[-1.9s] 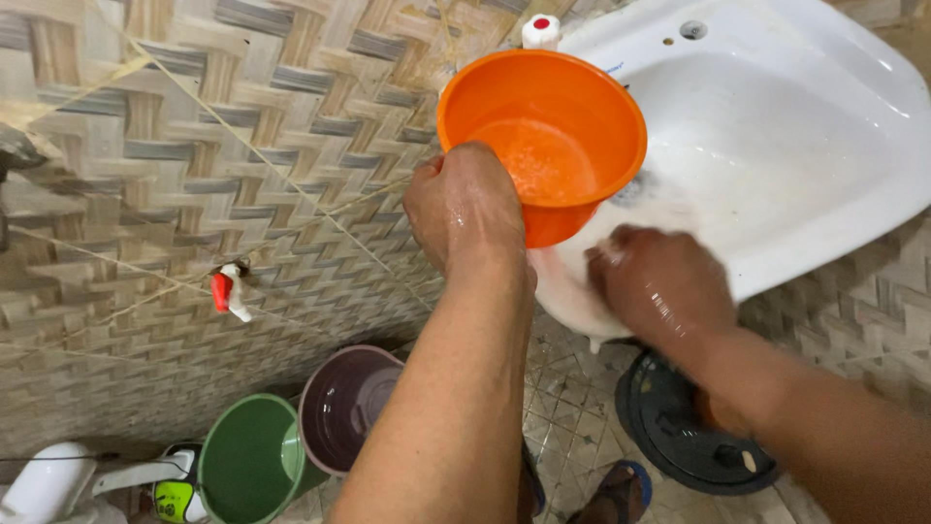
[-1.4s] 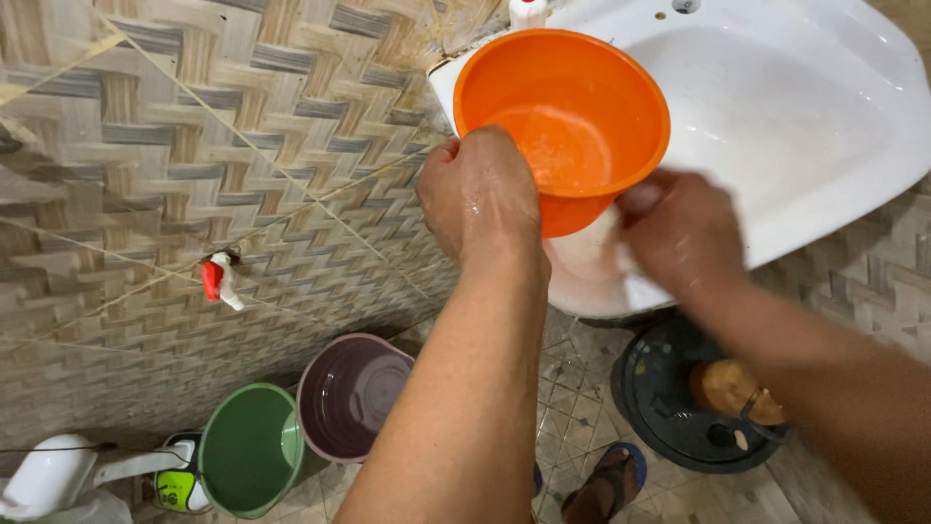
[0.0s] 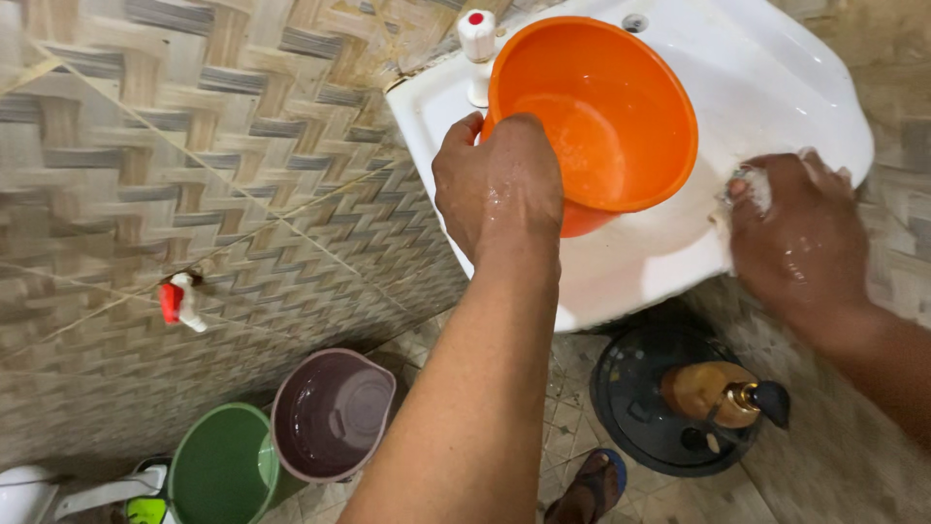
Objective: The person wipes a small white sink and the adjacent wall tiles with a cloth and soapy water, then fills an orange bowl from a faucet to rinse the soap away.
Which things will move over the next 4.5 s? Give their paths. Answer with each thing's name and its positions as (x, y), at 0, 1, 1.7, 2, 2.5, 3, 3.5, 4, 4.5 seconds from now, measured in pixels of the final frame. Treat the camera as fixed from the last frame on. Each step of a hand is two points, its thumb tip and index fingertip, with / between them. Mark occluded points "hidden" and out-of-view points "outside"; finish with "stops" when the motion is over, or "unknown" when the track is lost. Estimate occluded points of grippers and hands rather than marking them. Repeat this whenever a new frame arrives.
orange plastic bowl: (592, 119) (771, 93) (833, 50) (815, 32) (826, 14) (811, 12) (785, 15) (736, 73) (701, 104)
soapy white cloth: (749, 192) hidden (829, 203) (912, 62) outside (870, 54) (817, 125) (768, 190) hidden
left hand: (521, 124)/(481, 120) (672, 80)/(600, 54) (729, 38)/(655, 26) (706, 39)/(643, 34) (716, 34)/(647, 33) (712, 44)/(635, 61) (693, 67)/(633, 79) (667, 126)/(607, 125) (652, 157)/(614, 166)
right hand: (733, 191)/(756, 176) (705, 217)/(713, 199) (768, 229)/(817, 160) (814, 159)/(899, 107) (828, 107)/(930, 21) (818, 115)/(808, 74) (778, 182)/(791, 182) (753, 193)/(774, 189) (756, 186)/(769, 184)

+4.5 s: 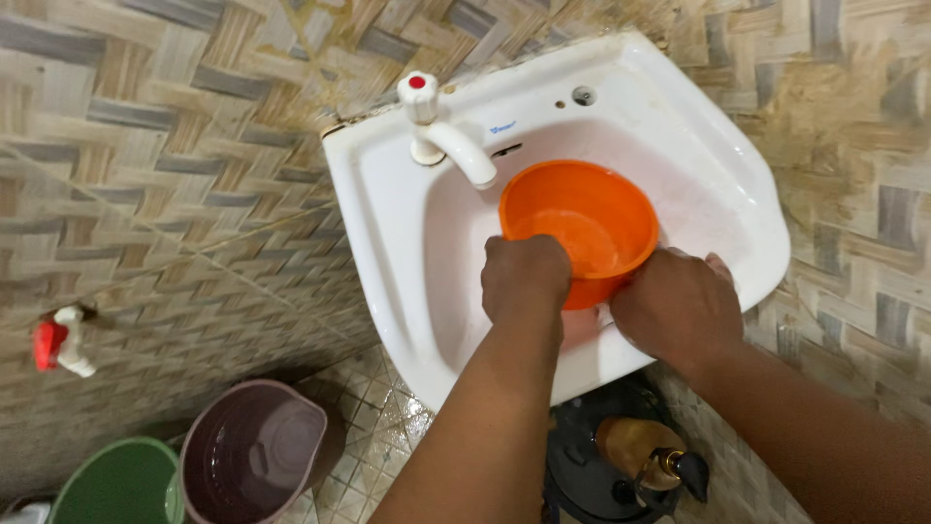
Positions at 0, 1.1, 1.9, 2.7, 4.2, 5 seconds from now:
orange plastic bowl: (577, 226) (517, 221) stops
left hand: (537, 257)/(512, 251) (519, 233)/(485, 234) (614, 242)/(599, 224) (607, 238)/(598, 218) (586, 226)/(557, 204) (634, 52)/(594, 27)
right hand: (621, 297)/(635, 296) (634, 243)/(654, 250) (667, 248)/(682, 236) (654, 187)/(670, 191) (606, 185)/(631, 205) (668, 54)/(634, 61)

